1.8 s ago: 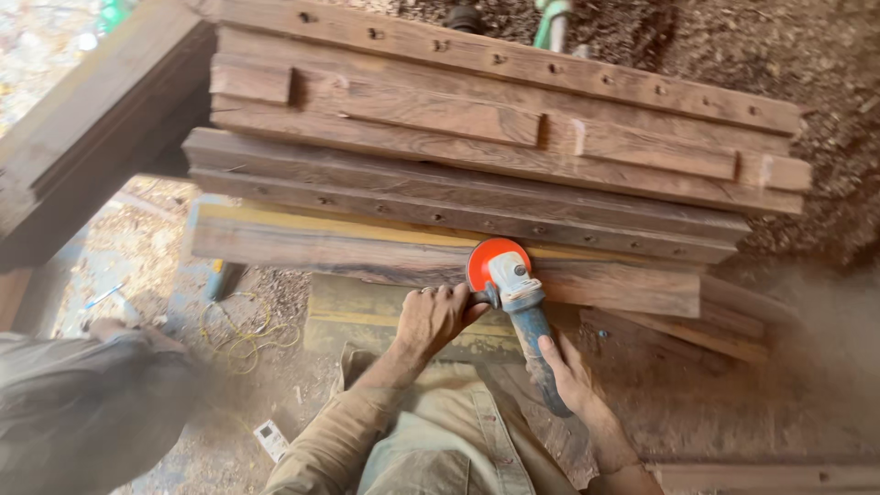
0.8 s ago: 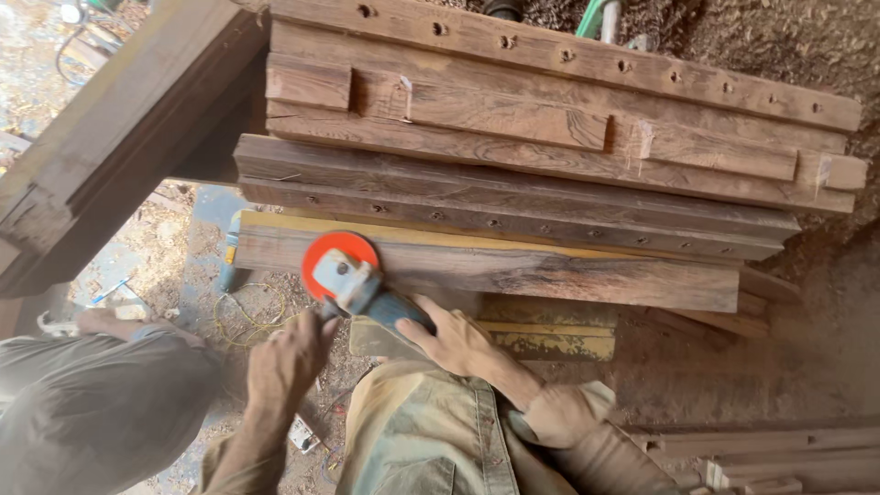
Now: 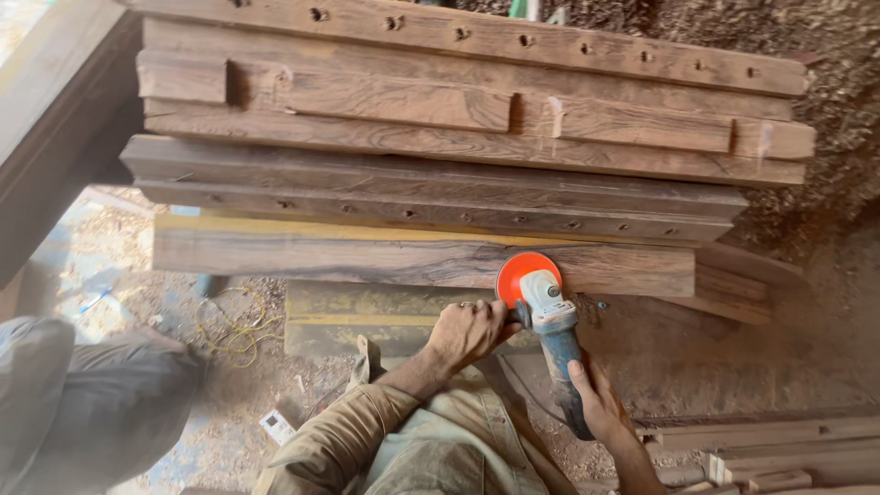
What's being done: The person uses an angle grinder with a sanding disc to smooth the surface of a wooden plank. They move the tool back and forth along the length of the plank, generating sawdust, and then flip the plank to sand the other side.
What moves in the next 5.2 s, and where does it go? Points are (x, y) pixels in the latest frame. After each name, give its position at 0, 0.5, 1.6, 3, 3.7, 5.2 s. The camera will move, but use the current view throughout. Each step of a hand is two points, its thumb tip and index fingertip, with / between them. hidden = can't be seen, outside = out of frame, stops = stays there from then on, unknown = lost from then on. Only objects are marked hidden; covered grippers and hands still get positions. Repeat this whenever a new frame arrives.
angle grinder with orange disc: (551, 316) (290, 285) (191, 259) (631, 297) (679, 317) (528, 318)
left hand: (514, 326)/(486, 316) (263, 316)/(239, 328) (166, 289)/(142, 310) (605, 305)/(573, 302) (645, 323)/(609, 318) (498, 342)/(472, 344)
right hand: (577, 362)/(568, 344) (318, 312)/(344, 282) (205, 287)/(254, 259) (667, 341)/(645, 331) (723, 360)/(684, 349) (579, 352)/(566, 335)

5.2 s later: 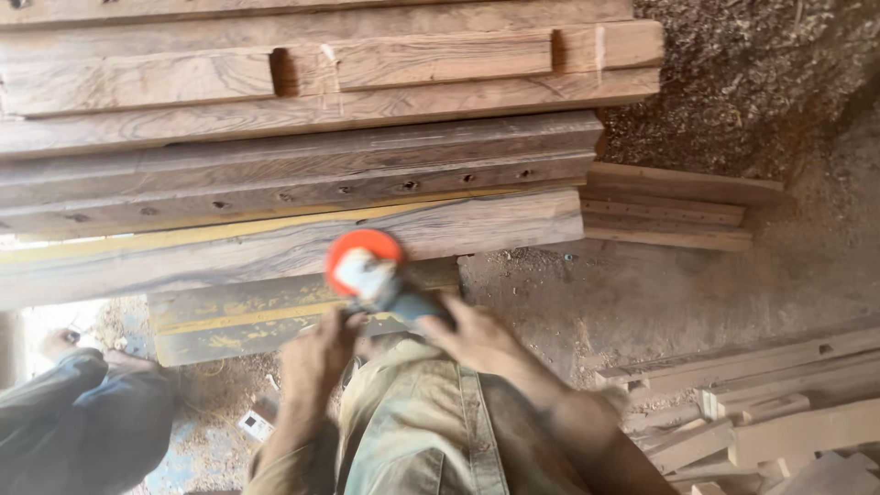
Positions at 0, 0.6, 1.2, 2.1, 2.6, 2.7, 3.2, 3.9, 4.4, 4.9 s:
angle grinder with orange disc: (389, 290) (448, 299) (602, 298) (537, 252) (326, 270) (286, 277) (182, 300) (470, 310) (562, 341) (558, 365)
wooden plank with yellow edge: (282, 252) (282, 252) (282, 252) (282, 252) (282, 252) (282, 252) (282, 252) (282, 252) (336, 232) (327, 247)
left hand: (362, 318)/(339, 325) (420, 323)/(395, 331) (565, 300)/(535, 285) (503, 261)/(475, 257) (290, 293)/(267, 296) (251, 302)/(228, 309) (161, 329)/(145, 341) (330, 299)/(334, 281) (2, 298)/(52, 252) outside/(1, 284)
right hand: (427, 319)/(437, 302) (492, 336)/(492, 310) (627, 344)/(610, 331) (564, 295)/(555, 286) (358, 306)/(397, 279) (322, 311)/(362, 287) (192, 322)/(244, 287) (444, 373)/(470, 355) (508, 380)/(521, 371) (497, 397)/(513, 391)

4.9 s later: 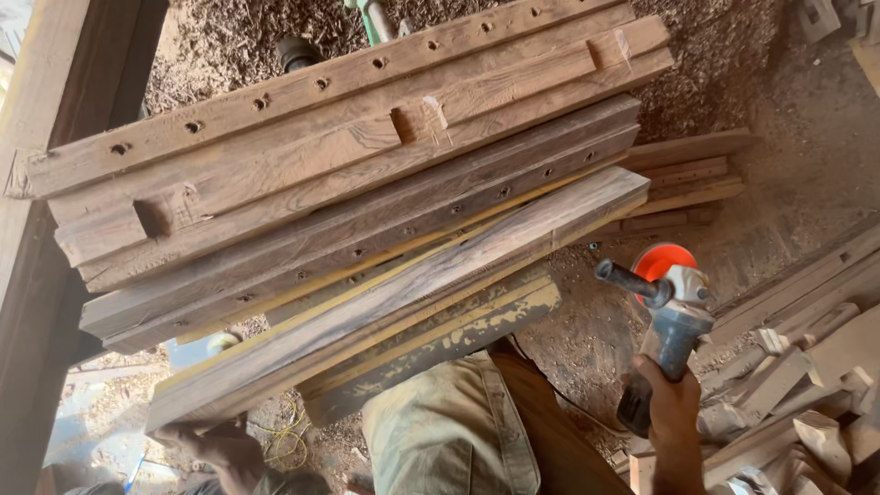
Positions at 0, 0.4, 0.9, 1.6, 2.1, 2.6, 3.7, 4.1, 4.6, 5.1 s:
angle grinder with orange disc: (681, 315) (650, 298) (395, 318) (163, 394) (192, 388) (294, 353) (550, 283) (564, 290) (503, 296) (306, 383)
wooden plank with yellow edge: (419, 286) (408, 270) (419, 266) (419, 266) (419, 266) (419, 266) (395, 276) (395, 278) (395, 278) (392, 294)
left hand: (158, 431)/(168, 397) (155, 364)/(204, 360) (359, 386)/(352, 382) (160, 445)/(164, 470) (186, 429)/(184, 456) (276, 395)/(263, 415) (236, 350)/(236, 358) (205, 357)/(225, 358) (218, 371)/(271, 358) (265, 458)/(278, 446)
right hand: (640, 359)/(646, 352) (623, 351)/(632, 339) (436, 366)/(437, 321) (185, 406)/(216, 374) (219, 397)/(255, 360) (331, 369)/(355, 338) (571, 346)/(574, 321) (581, 355)/(583, 333) (536, 364)/(537, 337) (359, 423)/(359, 375)

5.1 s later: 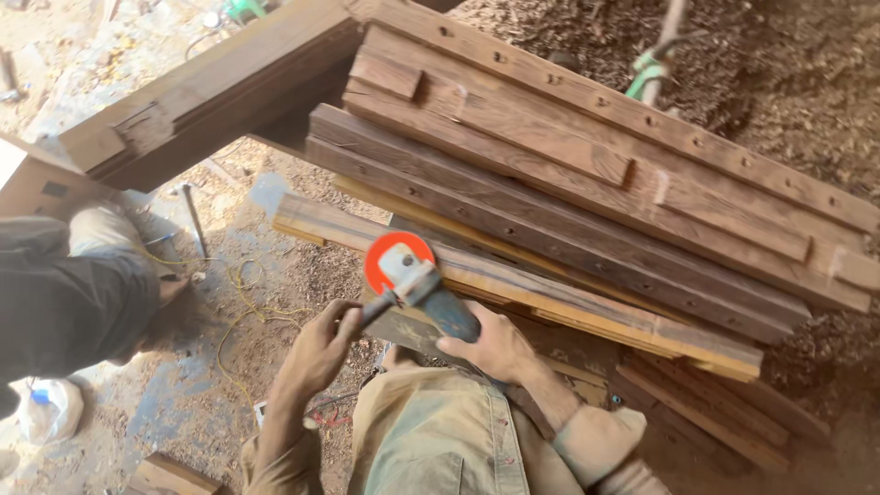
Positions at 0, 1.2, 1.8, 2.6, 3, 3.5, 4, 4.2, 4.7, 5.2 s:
angle grinder with orange disc: (421, 286) (433, 270) (547, 317) (632, 366) (486, 294) (316, 232) (455, 292) (528, 322) (676, 387) (512, 310)
left hand: (354, 311)/(355, 313) (393, 285)/(373, 292) (506, 321)/(483, 322) (604, 358)/(572, 344) (456, 310)/(428, 303) (285, 257)/(261, 268) (425, 307)/(396, 308) (497, 335)/(469, 328) (646, 386)/(611, 368) (476, 329)/(451, 325)
right hand: (444, 345)/(456, 314) (450, 305)/(467, 298) (568, 360)/(568, 355) (642, 415)/(632, 403) (510, 335)/(515, 318) (339, 266)/(368, 254) (477, 335)/(490, 319) (554, 366)/(554, 353) (692, 437)/(675, 424) (551, 347)/(545, 334)

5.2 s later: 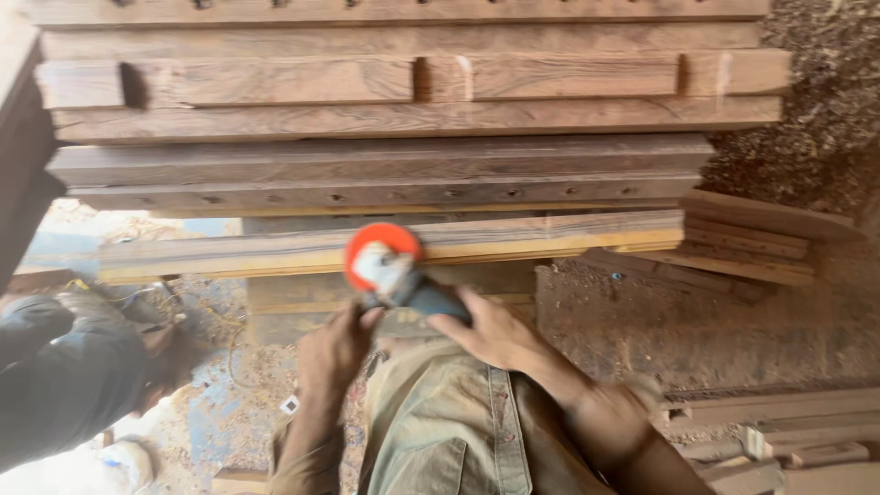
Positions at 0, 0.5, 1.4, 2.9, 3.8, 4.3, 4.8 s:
angle grinder with orange disc: (404, 283) (334, 269) (608, 277) (451, 298) (731, 275) (688, 278) (397, 272)
left hand: (379, 314)/(357, 318) (314, 302)/(293, 315) (581, 292)/(551, 285) (430, 325)/(403, 335) (701, 279)/(663, 255) (655, 274)/(618, 257) (376, 304)/(355, 315)
right hand: (433, 317)/(448, 294) (361, 303)/(387, 274) (646, 326)/(632, 305) (492, 336)/(499, 308) (746, 327)/(719, 325) (705, 321)/(678, 317) (441, 302)/(456, 277)

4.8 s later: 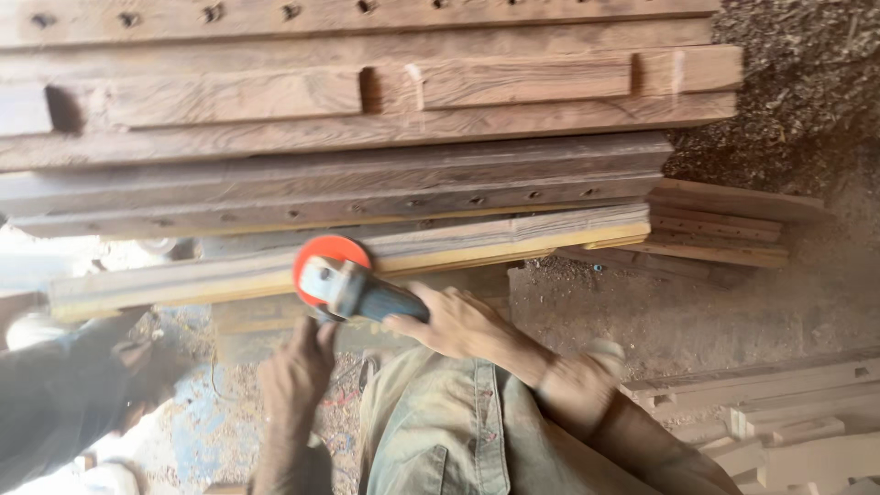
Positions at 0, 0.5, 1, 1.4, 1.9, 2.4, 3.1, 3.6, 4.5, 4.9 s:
angle grinder with orange disc: (353, 290) (381, 291) (438, 287) (491, 284) (557, 276) (612, 283) (609, 299) (573, 293) (648, 281) (467, 270)
left hand: (335, 323)/(314, 334) (361, 320)/(338, 328) (413, 311)/(390, 317) (464, 305)/(440, 308) (529, 295)/(500, 293) (588, 293)/(564, 278) (578, 311)/(550, 296) (544, 316)/(517, 307) (623, 293)/(598, 267) (439, 292)/(415, 287)
right hand: (395, 320)/(414, 291) (420, 325)/(438, 299) (472, 326)/(486, 304) (525, 328)/(532, 305) (591, 322)/(595, 299) (642, 333)/(640, 319) (635, 351)/(625, 338) (611, 341)/(604, 324) (661, 329)/(650, 330) (499, 311)/(510, 276)

